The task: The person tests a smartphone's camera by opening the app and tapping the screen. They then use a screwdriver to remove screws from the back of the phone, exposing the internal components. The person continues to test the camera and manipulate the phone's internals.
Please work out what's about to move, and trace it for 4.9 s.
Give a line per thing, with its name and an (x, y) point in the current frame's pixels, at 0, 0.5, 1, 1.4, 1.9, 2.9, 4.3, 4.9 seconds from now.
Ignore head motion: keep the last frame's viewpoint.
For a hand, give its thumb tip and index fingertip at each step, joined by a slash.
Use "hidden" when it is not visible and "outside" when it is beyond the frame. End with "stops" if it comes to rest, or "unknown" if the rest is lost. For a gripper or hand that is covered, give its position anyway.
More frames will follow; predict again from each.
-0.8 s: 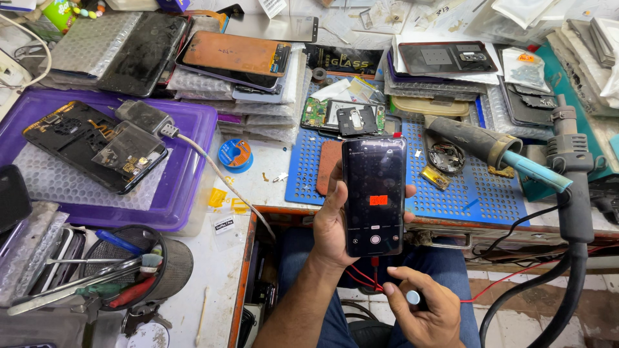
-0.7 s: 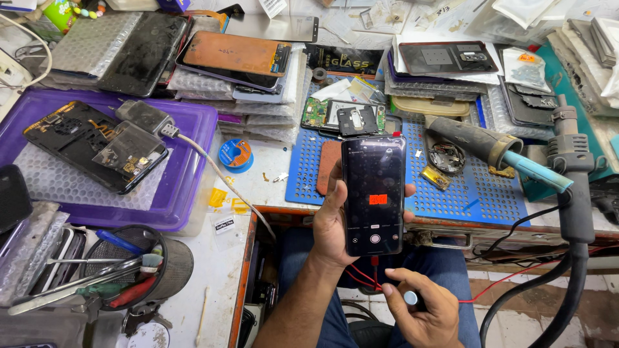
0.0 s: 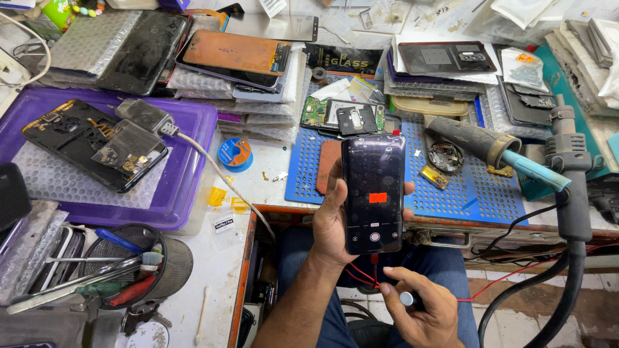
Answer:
smartphone with open back and orange screen sticker: (373, 195) (375, 195) (374, 194) (374, 194) (376, 195) (393, 200) (368, 200) (371, 205)
small light-blue screwdriver: (408, 301) (393, 281) (423, 285) (419, 284) (418, 273) (440, 255) (390, 279) (394, 275)
red power cable with plug: (374, 276) (374, 276) (374, 276) (374, 276) (374, 276) (396, 284) (498, 280) (498, 280)
left hand: (337, 181)/(368, 152) (338, 180)/(380, 158) (336, 179)/(378, 154) (333, 180)/(386, 157) (343, 187)/(361, 158) (347, 191)/(404, 175) (321, 191)/(389, 168) (334, 196)/(391, 184)
right hand: (383, 285)/(389, 265) (378, 274)/(379, 246) (394, 274)/(418, 254) (391, 273)/(413, 255) (386, 270)/(412, 242) (427, 253)/(403, 237) (373, 281)/(376, 268) (375, 277)/(379, 268)

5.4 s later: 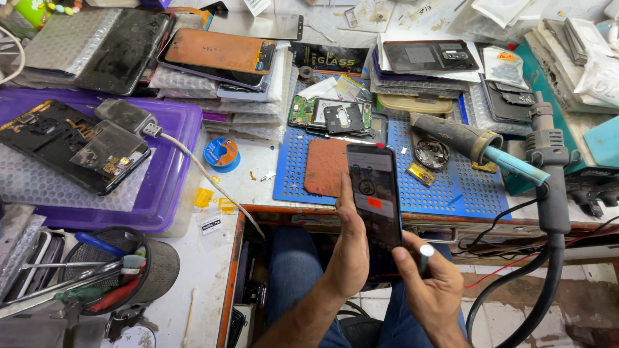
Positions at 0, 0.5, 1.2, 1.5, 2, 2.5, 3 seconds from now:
smartphone with open back and orange screen sticker: (376, 201) (390, 199) (386, 201) (385, 202) (382, 201) (364, 215) (350, 211)
small light-blue screwdriver: (425, 259) (443, 240) (440, 242) (439, 243) (438, 245) (400, 274) (395, 231)
left hand: (338, 210)/(347, 172) (380, 213)/(363, 170) (370, 230)/(357, 178) (367, 229)/(357, 179) (367, 224)/(355, 178) (328, 207)/(359, 178) (310, 208)/(352, 175)
right hand: (399, 255)/(403, 235) (418, 240)/(411, 224) (418, 245)/(412, 230) (418, 245)/(411, 230) (415, 248)/(408, 231) (369, 279)/(382, 251) (367, 264)/(383, 201)

